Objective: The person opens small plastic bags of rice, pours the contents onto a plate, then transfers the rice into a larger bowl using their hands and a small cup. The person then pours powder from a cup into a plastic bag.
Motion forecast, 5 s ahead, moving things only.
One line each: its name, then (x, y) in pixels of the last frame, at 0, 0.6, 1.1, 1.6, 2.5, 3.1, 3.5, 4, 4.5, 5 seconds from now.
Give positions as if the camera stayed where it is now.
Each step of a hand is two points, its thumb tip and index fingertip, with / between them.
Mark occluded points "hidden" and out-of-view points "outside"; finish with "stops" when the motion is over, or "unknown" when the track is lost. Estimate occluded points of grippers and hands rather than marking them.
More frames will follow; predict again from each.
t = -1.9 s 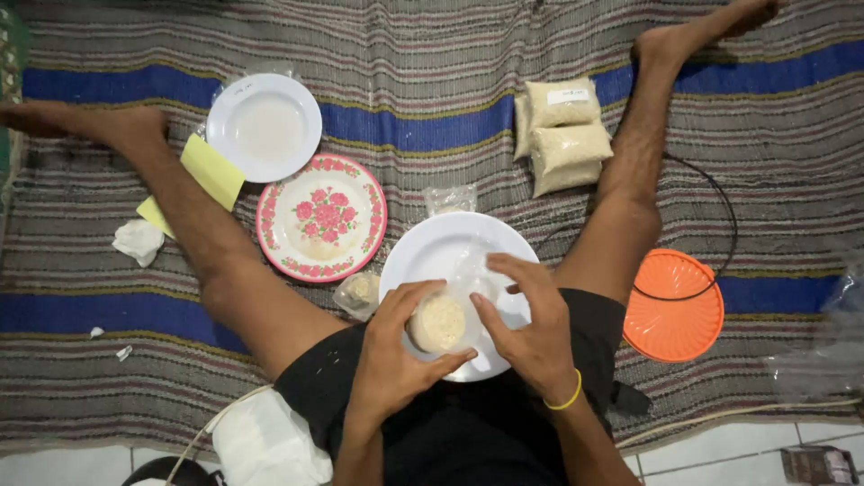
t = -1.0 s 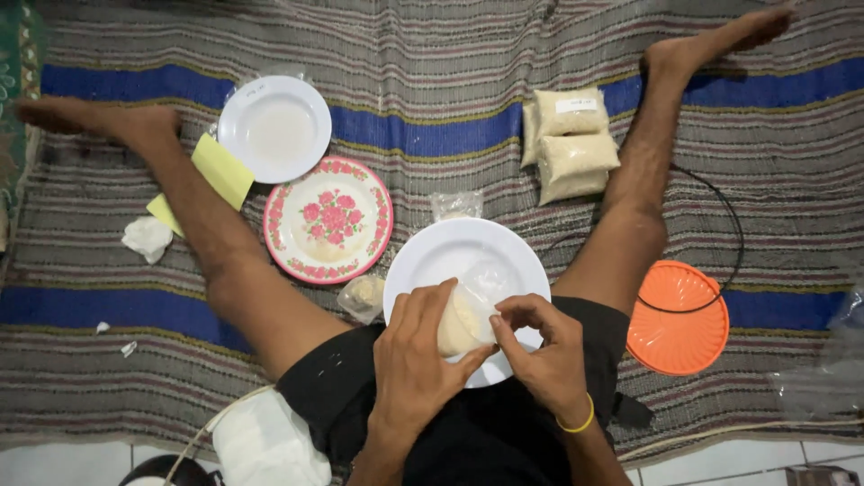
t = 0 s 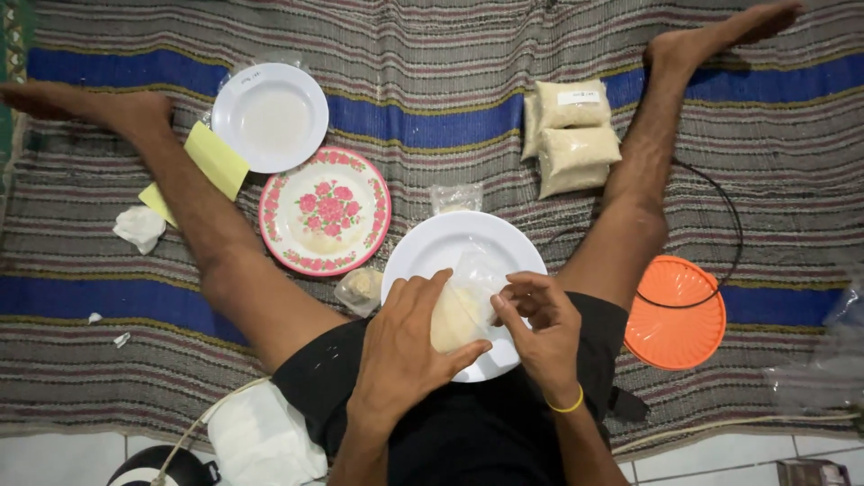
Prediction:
small clear plastic cup: (454, 317) (457, 324) (457, 326) (453, 326) (456, 331) (461, 332) (464, 334) (465, 333) (470, 333) (470, 340)
small clear plastic bag for rice: (481, 281) (478, 289) (478, 286) (480, 284) (477, 286) (474, 293) (478, 291) (477, 297) (475, 291) (472, 300)
left hand: (487, 347)/(449, 271) (495, 354)/(452, 274) (502, 359)/(449, 291) (501, 356)/(431, 270) (489, 352)/(448, 280) (494, 350)/(443, 271) (496, 352)/(444, 271) (492, 352)/(438, 277) (494, 353)/(440, 274) (496, 358)/(435, 278)
right hand: (494, 306)/(507, 280) (494, 308)/(507, 283) (491, 311)/(503, 286) (494, 325)/(493, 311) (494, 323)/(495, 311) (494, 326)/(495, 315) (494, 327)/(496, 316) (493, 331)/(490, 323) (496, 332)/(498, 324) (501, 339)/(500, 331)

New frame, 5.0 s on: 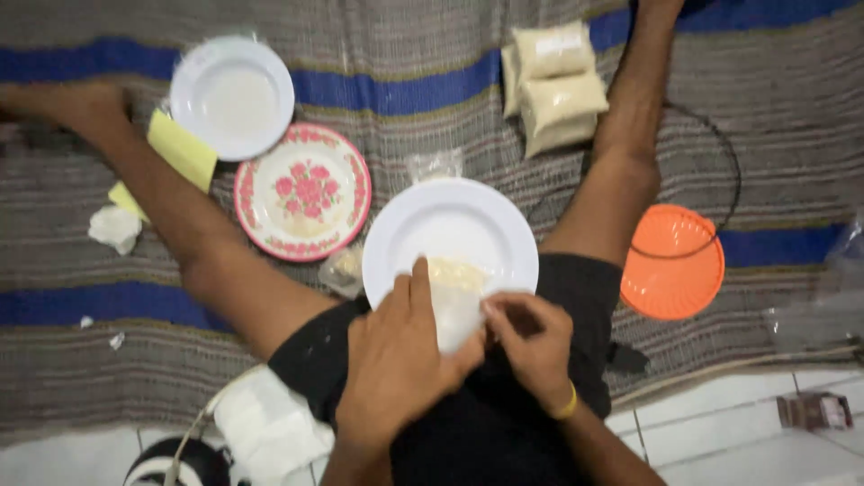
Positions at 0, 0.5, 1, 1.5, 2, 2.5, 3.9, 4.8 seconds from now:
small clear plastic cup: (454, 320) (454, 321) (389, 290) (431, 247) (426, 262) stops
small clear plastic bag for rice: (456, 277) (459, 278) (462, 287) (467, 295) (458, 316) (457, 312) (485, 307) (470, 312)
left hand: (482, 336)/(414, 259) (482, 343)/(424, 261) (420, 319)/(373, 258) (447, 277)/(397, 213) (483, 355)/(441, 333) (477, 367)/(457, 342) (453, 304)/(465, 286) (468, 325)/(455, 299)
right hand: (489, 314)/(488, 306) (491, 318)/(491, 312) (515, 285)/(509, 279) (517, 300)/(509, 295) (489, 337)/(485, 316) (496, 372)/(484, 332) (512, 317)/(509, 276) (486, 331)/(487, 316)

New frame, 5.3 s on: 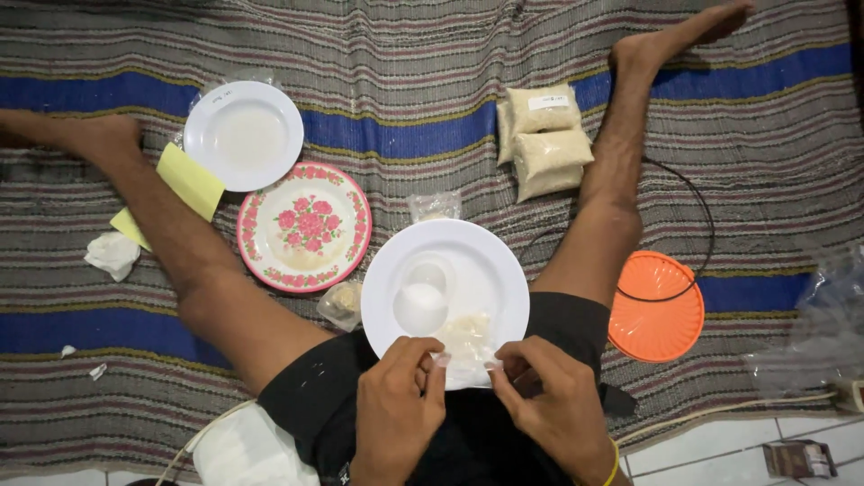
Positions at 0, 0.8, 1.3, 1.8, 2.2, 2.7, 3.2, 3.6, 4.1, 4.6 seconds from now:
small clear plastic cup: (424, 294) (424, 294) (424, 294) (424, 294) (424, 294) (424, 294) (426, 306) (466, 349) (438, 346) (445, 349)
small clear plastic bag for rice: (467, 347) (471, 347) (481, 348) (333, 297) (316, 232) stops
left hand: (441, 365)/(440, 353) (445, 356)/(449, 347) (448, 371)/(453, 351) (290, 294)/(298, 280) (287, 215)/(291, 216) (324, 251)/(323, 238) (410, 282)/(403, 283) (449, 343)/(442, 337) (420, 337)/(423, 329) (435, 337)/(414, 344)
right hand: (495, 373)/(501, 359) (480, 365)/(490, 348) (499, 359)/(495, 341) (501, 342)/(505, 315) (499, 343)/(504, 315) (511, 315)/(521, 287) (511, 335)/(494, 301) (477, 362)/(479, 343) (523, 326)/(534, 295) (520, 337)/(540, 298)

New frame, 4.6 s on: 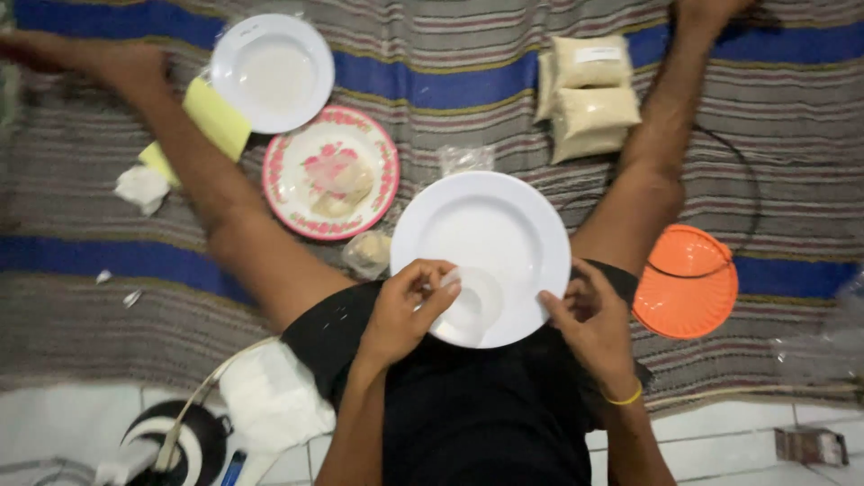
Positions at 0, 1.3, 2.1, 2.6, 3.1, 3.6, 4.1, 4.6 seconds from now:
small clear plastic cup: (466, 305) (462, 283) stops
left hand: (458, 291)/(436, 296) (371, 250)/(380, 240) (379, 258)/(380, 247) (386, 268)/(385, 252) (375, 271)/(374, 257) (355, 257)/(355, 252) (364, 253)/(361, 249) (353, 228)/(355, 218)
right hand: (543, 300)/(567, 263) (626, 134)/(656, 112) (574, 87)/(612, 46) (583, 75)/(621, 38) (588, 84)/(620, 44) (583, 89)/(614, 47) (582, 94)/(615, 56) (603, 97)/(622, 72)

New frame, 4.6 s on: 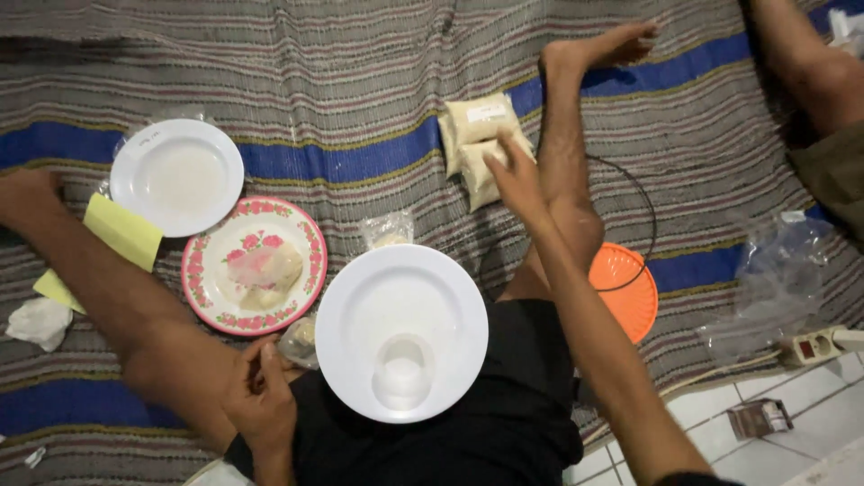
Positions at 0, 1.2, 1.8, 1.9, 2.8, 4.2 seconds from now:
small clear plastic cup: (402, 371) (358, 374) (328, 369) (325, 368) hidden (376, 317)
plain white deep plate: (401, 333) (429, 347) (427, 240) (430, 240) (448, 227) (430, 278)
left hand: (270, 352)/(270, 340) (328, 358)/(340, 362) (292, 362)/(323, 348) (290, 362)/(320, 348) (414, 325)/(392, 293) (392, 361)/(349, 303)
right hand: (488, 161)/(499, 135) (498, 348)/(494, 330) (463, 306)/(463, 272) (465, 305)/(467, 277) (489, 292)/(489, 273) (492, 331)/(484, 301)

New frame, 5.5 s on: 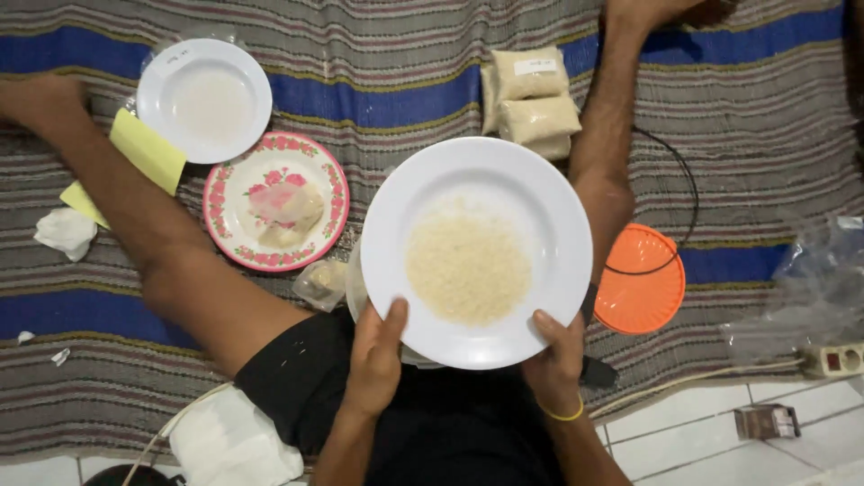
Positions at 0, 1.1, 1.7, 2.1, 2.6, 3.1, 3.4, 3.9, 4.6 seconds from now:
plain white deep plate: (477, 252) (451, 296) (488, 272) (489, 270) (485, 273) (482, 273) (483, 277) (485, 273) (488, 271)
left hand: (399, 307)/(412, 278) (466, 351)/(482, 309) (433, 350)/(443, 310) (462, 366)/(471, 317) (464, 352)/(467, 314) (467, 361)/(469, 330) (479, 358)/(475, 331) (473, 359)/(471, 337) (467, 351)/(470, 313)
right hand: (544, 324)/(538, 281) (553, 316)/(519, 298) (588, 306)/(554, 277) (588, 312)/(553, 283) (583, 318)/(545, 288) (577, 316)/(542, 281) (577, 319)/(546, 288) (583, 316)/(547, 287) (584, 315)/(549, 285)

